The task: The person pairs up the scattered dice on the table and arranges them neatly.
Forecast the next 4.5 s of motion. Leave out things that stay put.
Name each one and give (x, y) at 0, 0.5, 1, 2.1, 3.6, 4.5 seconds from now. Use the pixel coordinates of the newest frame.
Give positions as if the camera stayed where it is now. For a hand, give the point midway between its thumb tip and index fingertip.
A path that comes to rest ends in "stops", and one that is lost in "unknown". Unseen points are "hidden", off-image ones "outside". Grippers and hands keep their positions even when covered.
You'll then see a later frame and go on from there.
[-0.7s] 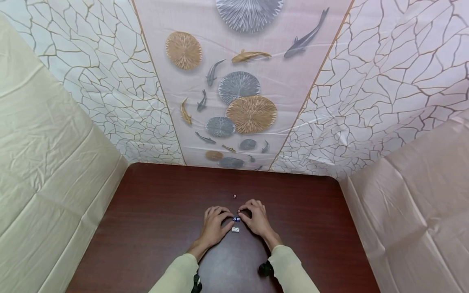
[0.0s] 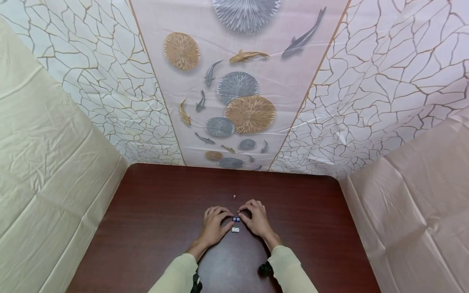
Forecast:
small red die: (234, 196) (234, 196) (234, 196) (234, 196) (234, 198) (233, 207)
left hand: (239, 218) (233, 214) (233, 203) (239, 195) (239, 198) (238, 207)

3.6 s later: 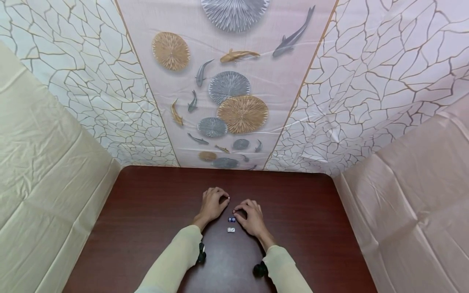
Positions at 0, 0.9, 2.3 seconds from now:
small red die: (229, 199) (228, 207) (231, 211)
left hand: (234, 198) (233, 207) (236, 211)

